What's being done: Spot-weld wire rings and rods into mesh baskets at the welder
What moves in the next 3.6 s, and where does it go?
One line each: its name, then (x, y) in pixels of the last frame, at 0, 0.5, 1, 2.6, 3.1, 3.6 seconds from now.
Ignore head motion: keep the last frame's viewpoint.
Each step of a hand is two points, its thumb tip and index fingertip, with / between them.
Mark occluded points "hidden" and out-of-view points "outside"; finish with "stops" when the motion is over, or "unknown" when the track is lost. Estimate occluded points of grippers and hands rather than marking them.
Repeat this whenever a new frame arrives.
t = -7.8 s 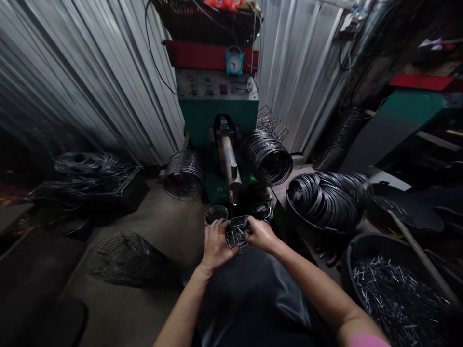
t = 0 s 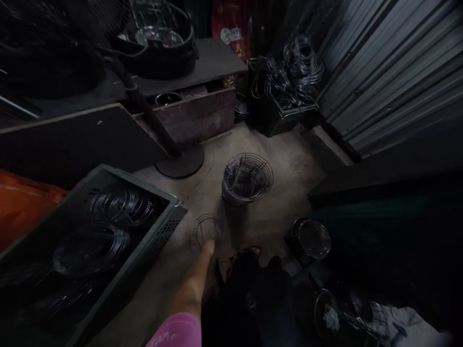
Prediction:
left hand: (222, 240)/(220, 236) (271, 300)/(270, 275) unknown

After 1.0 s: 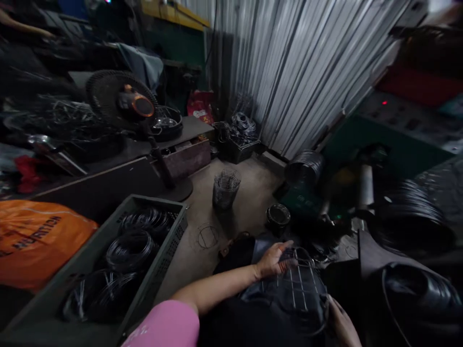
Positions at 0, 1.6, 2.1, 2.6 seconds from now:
round wire grid jig: (298, 289) (320, 286) stops
wire ring with two crossbars: hidden hidden (299, 177) (306, 168)
left hand: (294, 264)/(292, 243) (290, 231)/(288, 220) (298, 169)/(299, 164) (314, 167)/(309, 163)
right hand: (326, 296)/(321, 294) (426, 303)/(422, 302) unknown

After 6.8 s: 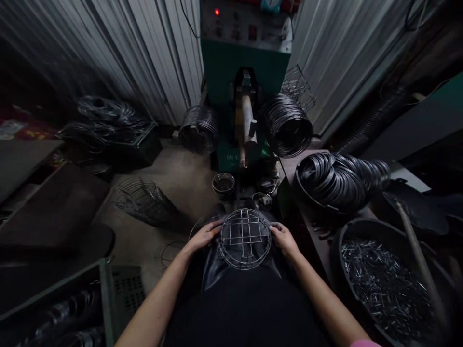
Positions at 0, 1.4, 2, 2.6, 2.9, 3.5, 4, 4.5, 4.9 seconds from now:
wire ring with two crossbars: (205, 234) (199, 241) (199, 237) (207, 234) (205, 234) (205, 233) (201, 232) (233, 198) (248, 192)
left hand: (224, 226)/(225, 221) (220, 250)/(220, 231) (232, 260)/(218, 229) (224, 230)/(223, 221) (221, 231)/(221, 221) (221, 233)/(220, 223) (214, 236)/(201, 218) (212, 203)/(215, 201) (221, 206)/(220, 200)
right hand: (269, 226)/(268, 226) (264, 237)/(259, 224) (260, 252)/(261, 222) (263, 227)/(260, 218) (264, 225)/(259, 218) (263, 228)/(260, 220) (271, 223)/(271, 216) (254, 218)/(250, 214) (270, 214)/(267, 213)

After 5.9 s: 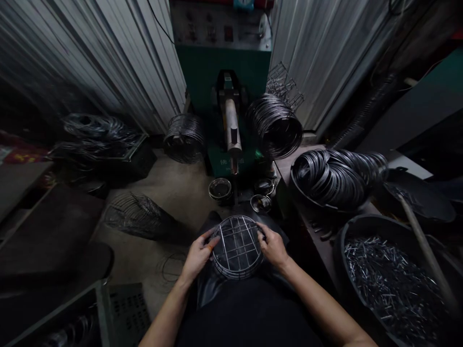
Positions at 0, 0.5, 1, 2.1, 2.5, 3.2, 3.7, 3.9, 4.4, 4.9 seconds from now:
round wire grid jig: (237, 248) (238, 247) (238, 246) (241, 227) (243, 218) (237, 203) (245, 202) (244, 205) (241, 198) (236, 188)
plain wire ring: (237, 251) (238, 250) (238, 249) (241, 230) (243, 220) (237, 207) (245, 206) (244, 208) (241, 200) (236, 190)
wire ring with two crossbars: (237, 244) (238, 245) (238, 244) (237, 222) (237, 212) (238, 195) (246, 196) (245, 198) (241, 192) (237, 185)
left hand: (221, 237)/(218, 230) (221, 240)/(219, 230) (226, 264)/(218, 231) unknown
right hand: (259, 234)/(253, 223) (260, 235)/(256, 228) (253, 256)/(257, 230) (276, 221)/(277, 219) (281, 224)/(280, 221) (271, 222)/(265, 219) (249, 207)/(248, 205) (248, 211)/(242, 210) (243, 207)/(238, 205) (239, 194)/(234, 193)

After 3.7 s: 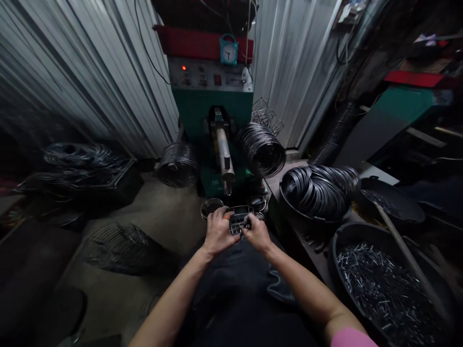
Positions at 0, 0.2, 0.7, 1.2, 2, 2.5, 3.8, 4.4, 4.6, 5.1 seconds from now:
round wire grid jig: (239, 222) (239, 226) (235, 219) (230, 211) (227, 201) (227, 200) (236, 217) (236, 219) (235, 218) (230, 212)
plain wire ring: (239, 226) (239, 228) (235, 221) (230, 211) (227, 202) (227, 201) (236, 219) (236, 220) (235, 219) (230, 212)
wire ring with two crossbars: (239, 216) (239, 218) (235, 212) (230, 205) (226, 197) (227, 196) (236, 211) (236, 212) (234, 211) (230, 206)
left hand: (236, 233)/(234, 214) (234, 233)/(231, 214) (229, 226)/(228, 208) (225, 214)/(223, 198) (228, 202)/(222, 189) (225, 201)/(219, 185) (229, 227)/(228, 207) (230, 227)/(230, 210) (229, 227)/(229, 209) (225, 218)/(224, 202)
right hand: (243, 227)/(242, 224) (242, 230)/(237, 230) (238, 226)/(232, 226) (232, 214)/(228, 214) (240, 200)/(237, 199) (252, 210)/(251, 206) (247, 223)/(245, 219) (241, 227)/(234, 224) (238, 225)/(233, 222) (236, 216)/(228, 215)

